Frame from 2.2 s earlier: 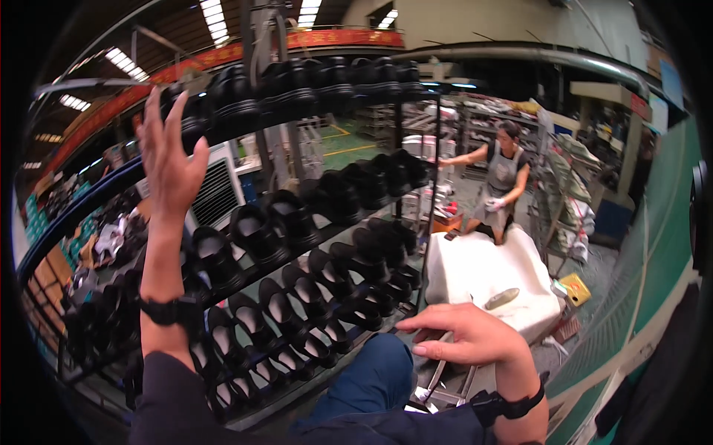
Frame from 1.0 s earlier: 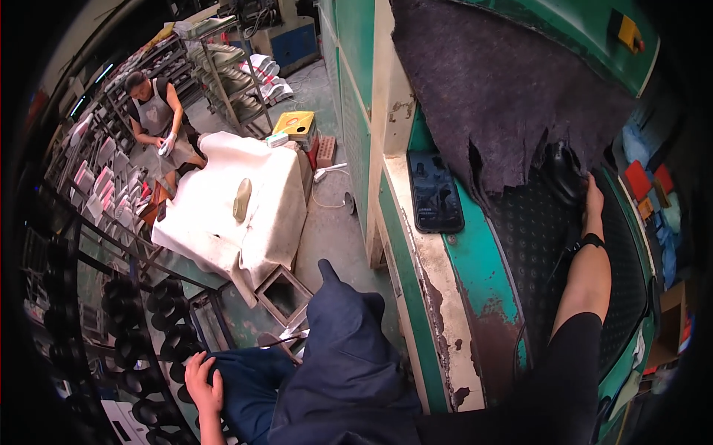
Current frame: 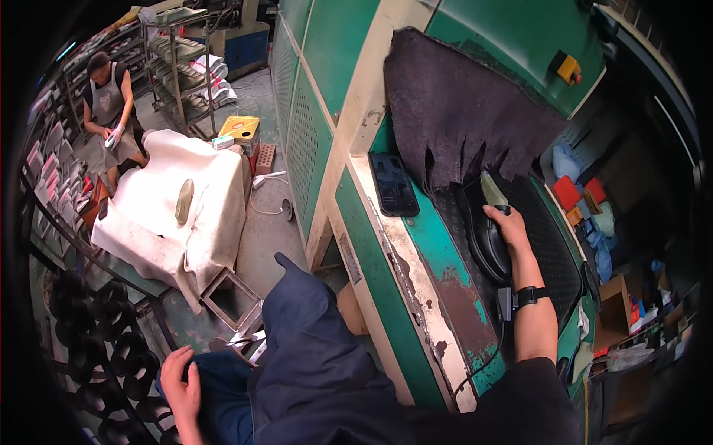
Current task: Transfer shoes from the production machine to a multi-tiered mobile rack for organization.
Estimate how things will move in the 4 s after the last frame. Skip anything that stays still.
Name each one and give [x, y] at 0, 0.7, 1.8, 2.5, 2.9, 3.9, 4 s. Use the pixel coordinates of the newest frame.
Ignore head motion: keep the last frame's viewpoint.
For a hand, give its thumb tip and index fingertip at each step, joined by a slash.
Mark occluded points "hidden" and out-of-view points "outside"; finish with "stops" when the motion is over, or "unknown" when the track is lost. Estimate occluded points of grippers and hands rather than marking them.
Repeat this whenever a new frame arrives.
black slip-on shoe: [487, 236] [287, 360] [268, 376] [266, 401] [260, 342] [236, 348] [227, 352]
olive-green shoe last: [492, 190] [254, 323] hidden hidden hidden hidden hidden
left hand: [194, 367]/[191, 355] [253, 359]/[262, 331] [225, 309]/[239, 307] [226, 335]/[239, 329] [207, 331]/[221, 308] [225, 439]/[199, 362] outside/[187, 362]
right hand: [489, 209]/[492, 211] [284, 260]/[270, 267] [236, 318]/[229, 325] [234, 344]/[227, 350] [243, 262]/[231, 275] [201, 302]/[195, 305] [212, 300]/[205, 305]

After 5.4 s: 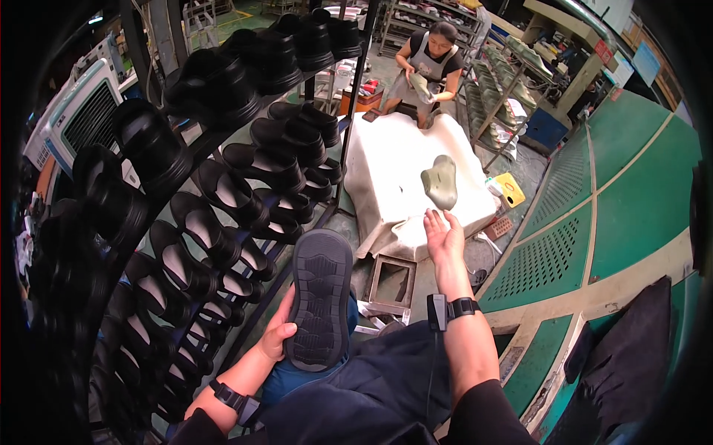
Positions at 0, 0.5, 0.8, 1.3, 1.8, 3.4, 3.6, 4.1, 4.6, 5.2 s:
black slip-on shoe: [319, 298] [359, 315] [231, 301] hidden hidden hidden hidden hidden hidden hidden
black slip-on shoe: hidden hidden hidden hidden hidden hidden hidden [571, 394] [597, 433] [389, 355]
left hand: [296, 329]/[310, 283] [307, 341]/[308, 291] [327, 408]/outside unknown
right hand: [447, 211]/[440, 208] [368, 310]/[339, 304] [352, 428]/[323, 305] [337, 342]/[316, 315] [341, 347]/[321, 321] [553, 210]/[541, 197] [558, 212]/[547, 201] [601, 375]/[599, 375] [615, 433]/[613, 418] [445, 312]/[434, 311]

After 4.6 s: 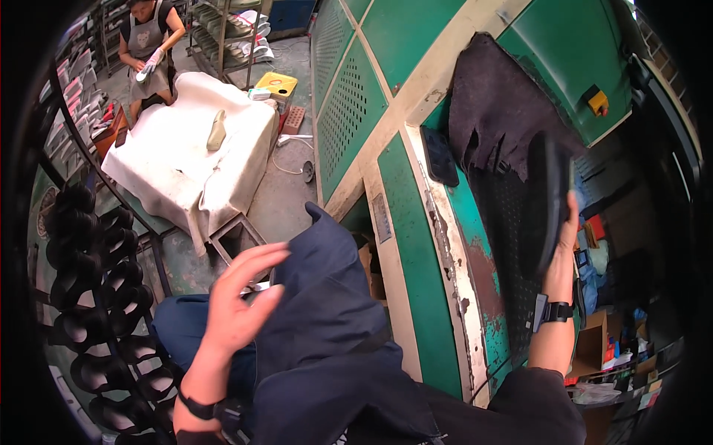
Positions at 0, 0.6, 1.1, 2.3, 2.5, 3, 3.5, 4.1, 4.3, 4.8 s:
black slip-on shoe: [546, 206] [280, 309] [269, 327] [254, 345] [256, 344] [244, 320] [240, 337] [129, 370] [163, 379] [199, 345]
olive-green shoe last: hidden hidden hidden hidden hidden hidden hidden [208, 247] [192, 136] [190, 147]
left hand: [281, 291]/[283, 258] [253, 312]/[260, 296] [230, 299]/[225, 288] [208, 273]/[227, 272] [210, 276]/[230, 273] [219, 319]/[243, 314] [226, 361]/[234, 338] [170, 434]/[140, 357] [200, 430]/[166, 374] [224, 390]/[172, 358]
right hand: [568, 194]/[549, 183] [282, 231]/[274, 239] [250, 252]/[246, 262] [224, 281]/[219, 287] [226, 282]/[221, 287] [229, 236]/[214, 251] [228, 241]/[216, 250] [223, 247]/[206, 253] [208, 161]/[197, 170] [182, 306]/[156, 308]

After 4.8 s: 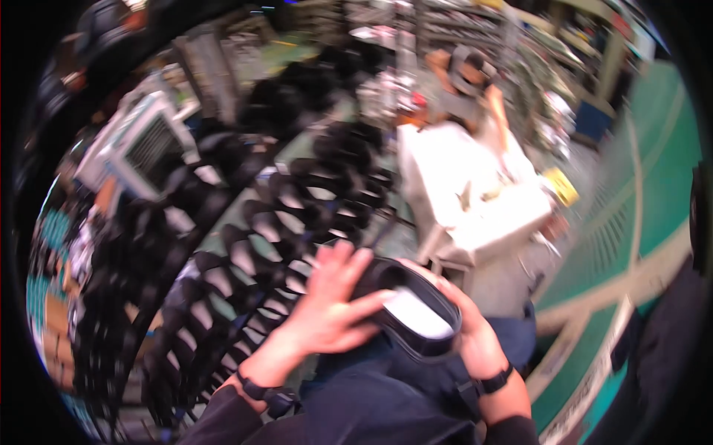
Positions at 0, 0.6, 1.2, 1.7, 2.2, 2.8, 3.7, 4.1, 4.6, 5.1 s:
black slip-on shoe: hidden hidden hidden hidden [636, 406] [641, 394] hidden [467, 357] [408, 338] [394, 345]
right hand: [436, 282]/[403, 262] [386, 304]/[365, 256] [387, 323]/[370, 300] [505, 274]/[492, 241] unknown

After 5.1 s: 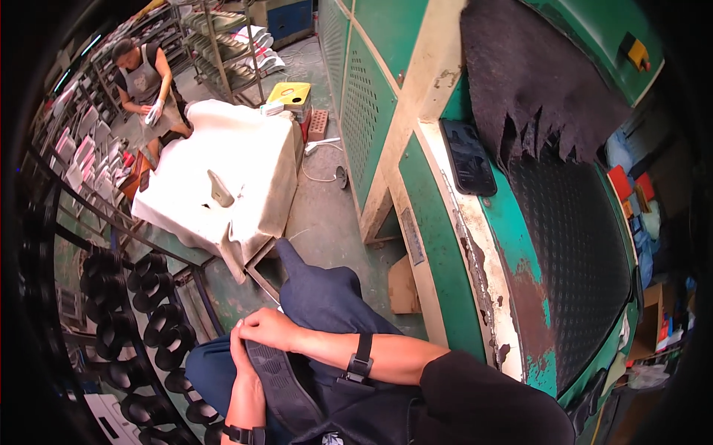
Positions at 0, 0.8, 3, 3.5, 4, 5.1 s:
black slip-on shoe: [284, 384] [270, 384] hidden hidden hidden hidden
left hand: [232, 321]/[248, 319] [238, 395]/[284, 372] unknown
right hand: [239, 329]/[245, 333] [222, 298]/[219, 317] [203, 419]/[167, 397] [231, 385]/[206, 383] [245, 356]/[225, 354] [242, 376]/[223, 365]

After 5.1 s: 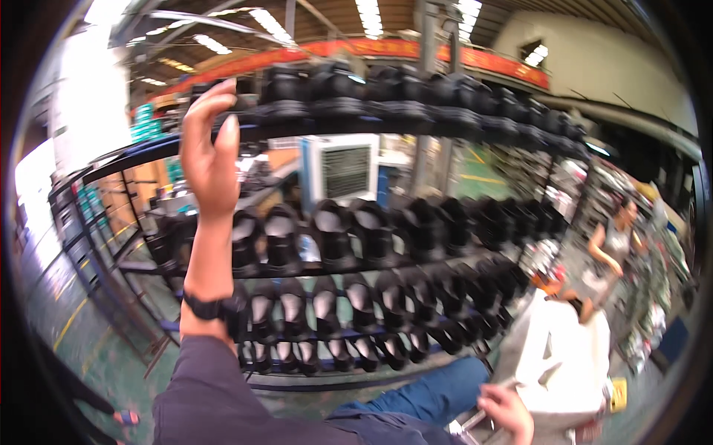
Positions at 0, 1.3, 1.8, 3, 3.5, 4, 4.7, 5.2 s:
black slip-on shoe: hidden hidden hidden outside [453, 435] [442, 426] [449, 422] [460, 423]
left hand: [241, 125]/[240, 104] [473, 383]/[478, 382] [473, 385]/[478, 385] [513, 434]/[525, 437] [471, 411]/[471, 423] [493, 400]/[490, 410] [493, 390]/[493, 402] [463, 397]/[466, 434]

